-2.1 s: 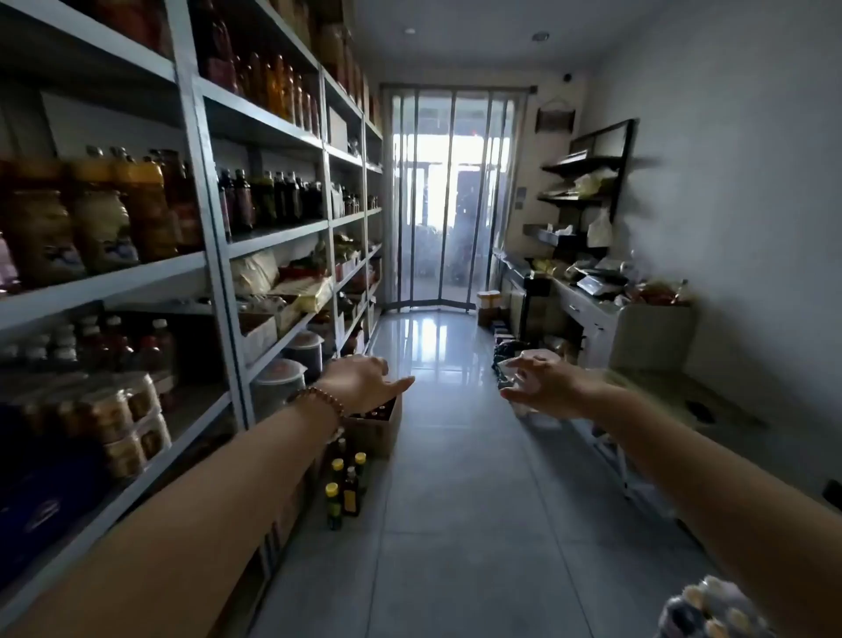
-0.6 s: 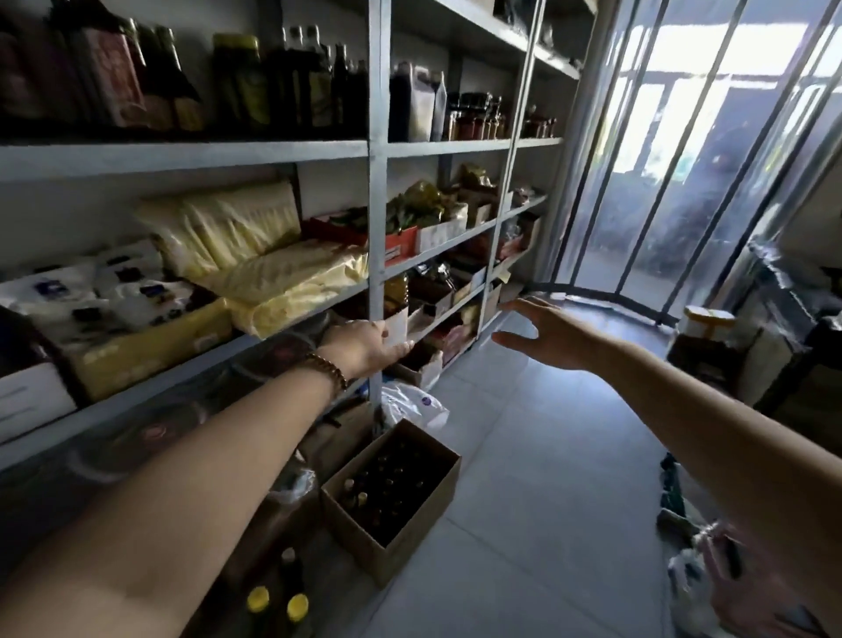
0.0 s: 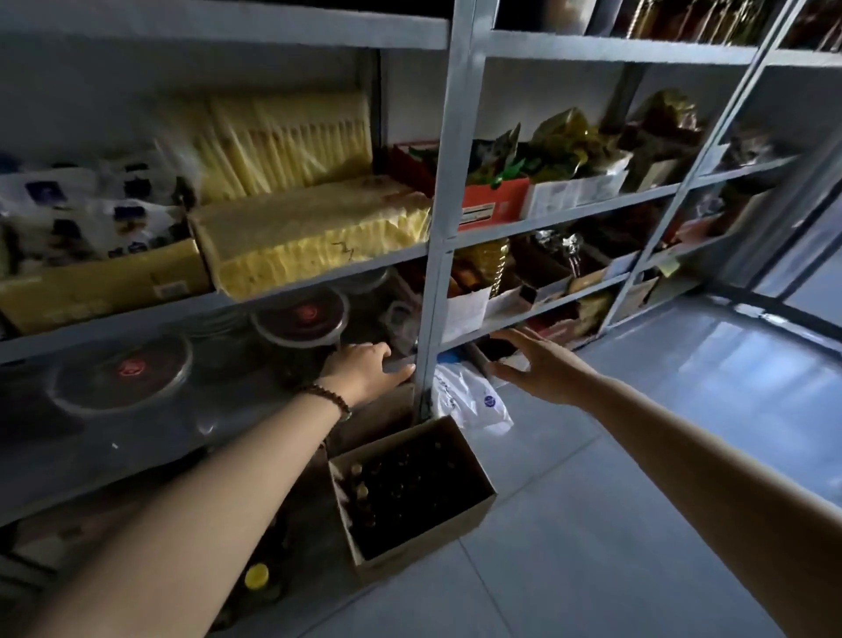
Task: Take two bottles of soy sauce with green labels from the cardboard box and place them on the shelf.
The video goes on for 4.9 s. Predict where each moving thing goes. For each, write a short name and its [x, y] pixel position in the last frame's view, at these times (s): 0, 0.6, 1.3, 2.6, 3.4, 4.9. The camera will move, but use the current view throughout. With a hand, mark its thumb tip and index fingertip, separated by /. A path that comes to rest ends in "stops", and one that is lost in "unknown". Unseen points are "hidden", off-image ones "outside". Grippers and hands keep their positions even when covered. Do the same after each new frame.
green-label soy sauce bottle: [364, 504] [364, 504] [369, 504] [354, 477] [200, 197] hidden
green-label soy sauce bottle: [358, 480] [358, 480] [364, 483] [374, 449] [335, 160] hidden
left hand: [415, 362]/[387, 349] [390, 347]/[367, 335] [369, 488]/[361, 487] [345, 447]/[346, 445] outside unknown
right hand: [486, 363]/[489, 327] [420, 343]/[414, 319] [365, 475]/[357, 460] [371, 423]/[369, 422] outside unknown

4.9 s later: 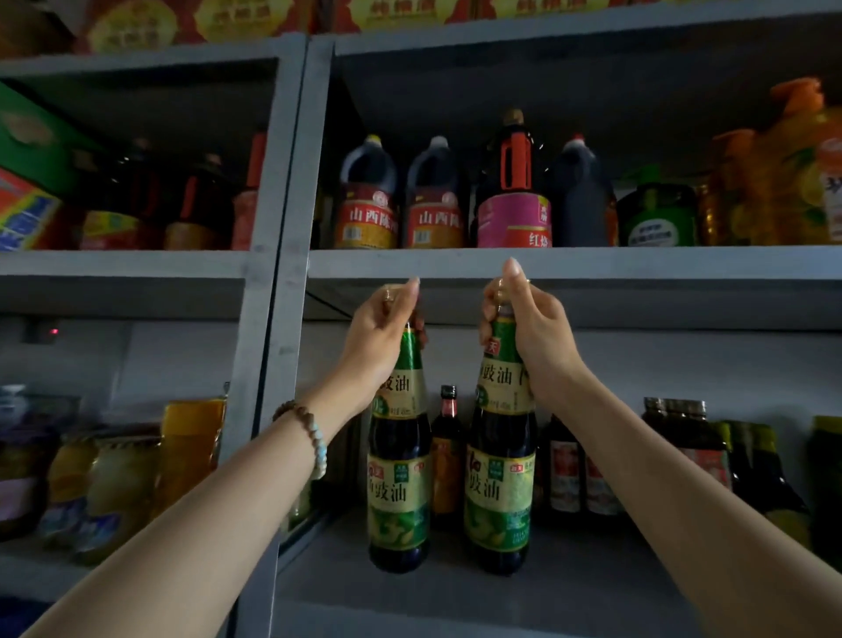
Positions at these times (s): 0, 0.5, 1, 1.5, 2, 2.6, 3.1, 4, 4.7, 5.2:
green-label soy sauce bottle: [399, 447] [382, 464] [376, 490] [377, 488] [380, 480] [384, 460] [385, 458] [385, 458] [391, 443] [395, 431]
green-label soy sauce bottle: [501, 445] [417, 453] [416, 475] [423, 482] [430, 483] [427, 479] [423, 478] [420, 478] [366, 473] [366, 465]
left hand: [413, 279]/[420, 310] [395, 344]/[402, 361] [393, 368]/[397, 390] [391, 407]/[388, 395] [399, 474]/[371, 445] [398, 461]/[377, 442] [382, 447]/[372, 439] [386, 454]/[375, 443] [368, 445]/[366, 445] [373, 445]/[367, 445]
right hand: [504, 259]/[485, 300] [449, 331]/[437, 359] [438, 361]/[421, 403] [436, 419]/[431, 407] [433, 492]/[438, 454] [437, 493]/[441, 457] [435, 490]/[442, 452] [436, 492]/[439, 456] [381, 462]/[388, 455] [383, 458]/[389, 453]

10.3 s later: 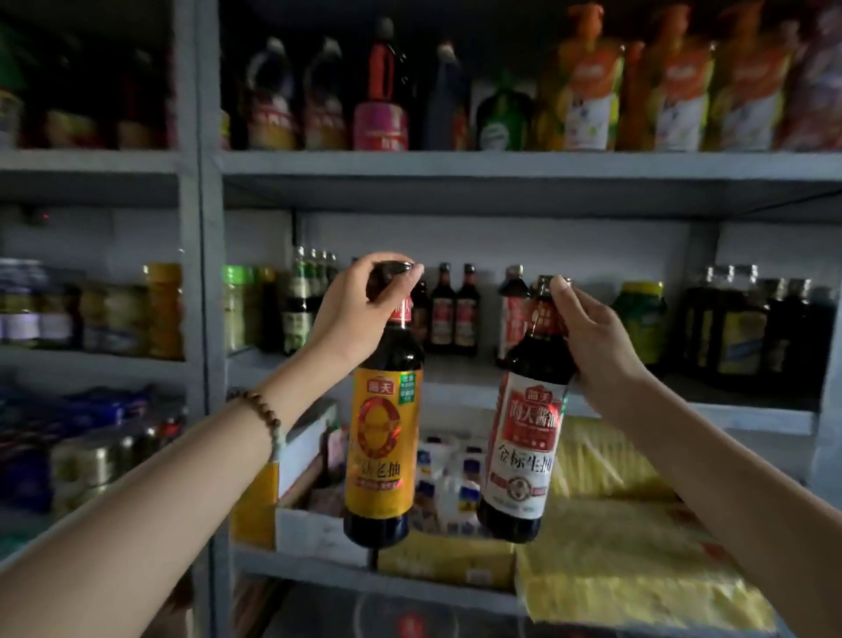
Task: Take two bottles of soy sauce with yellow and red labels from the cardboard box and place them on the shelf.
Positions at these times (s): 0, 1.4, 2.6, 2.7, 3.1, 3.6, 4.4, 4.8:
yellow-label soy sauce bottle: [384, 414] [305, 308] [325, 317] [326, 316] [332, 313] [339, 310] stops
red-label soy sauce bottle: [528, 421] [322, 305] [340, 310] stops
left hand: [420, 268]/[413, 264] [318, 241]/[319, 238] [336, 330]/[332, 306] [336, 330]/[330, 307] [341, 324]/[333, 305] [341, 315]/[331, 307] [348, 314]/[343, 307] [348, 306]/[342, 298]
right hand: [550, 279]/[527, 298] [357, 249]/[350, 259] [348, 329]/[368, 311] [349, 329]/[374, 309] stops

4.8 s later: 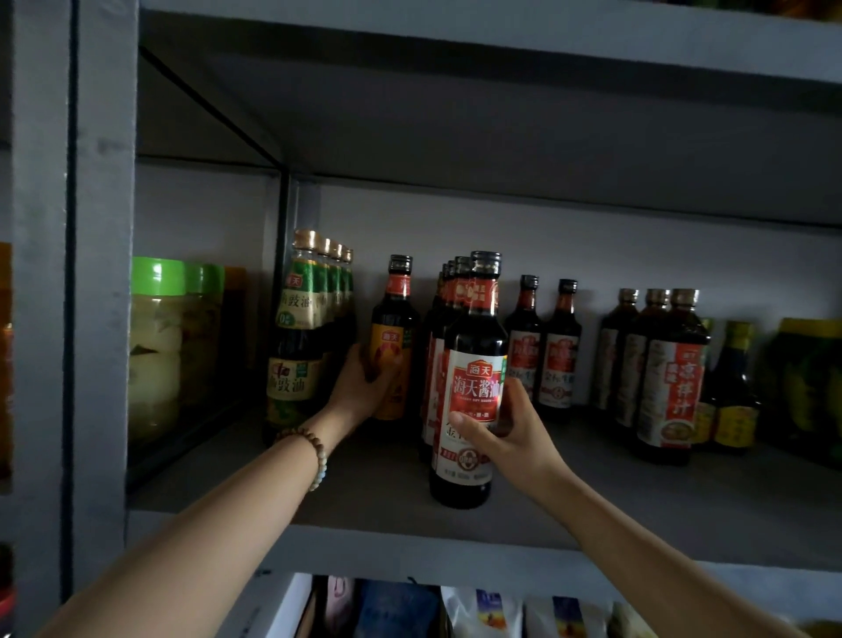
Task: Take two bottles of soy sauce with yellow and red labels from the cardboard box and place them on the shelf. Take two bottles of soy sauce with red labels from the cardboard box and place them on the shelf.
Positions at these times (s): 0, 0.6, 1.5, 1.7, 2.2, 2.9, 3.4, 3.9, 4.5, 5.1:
red-label soy sauce bottle: [471, 388] [542, 375] [534, 361] [534, 360] [548, 352] stops
left hand: [402, 353]/[382, 334] [522, 329]/[474, 263] [522, 353]/[489, 291] [523, 352]/[488, 291] [669, 421]/[639, 355] unknown
right hand: [452, 420]/[473, 378] [526, 393]/[537, 373] [525, 379]/[535, 361] [525, 375]/[539, 352] [769, 499]/[728, 434] unknown

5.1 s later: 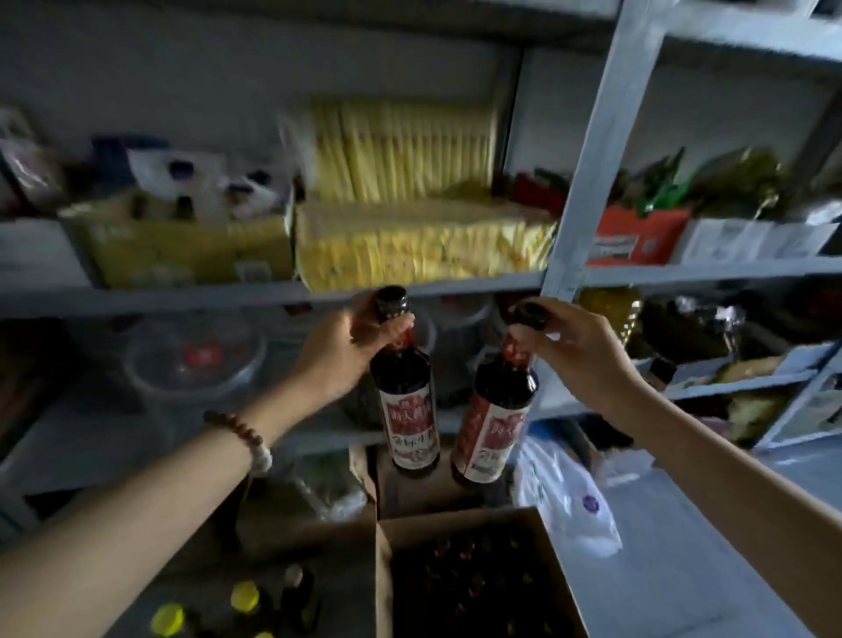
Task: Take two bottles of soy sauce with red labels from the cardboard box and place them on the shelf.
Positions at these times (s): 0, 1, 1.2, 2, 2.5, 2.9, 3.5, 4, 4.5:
red-label soy sauce bottle: [405, 392] hidden hidden outside outside outside outside outside outside
red-label soy sauce bottle: [497, 405] outside outside outside outside outside outside outside outside

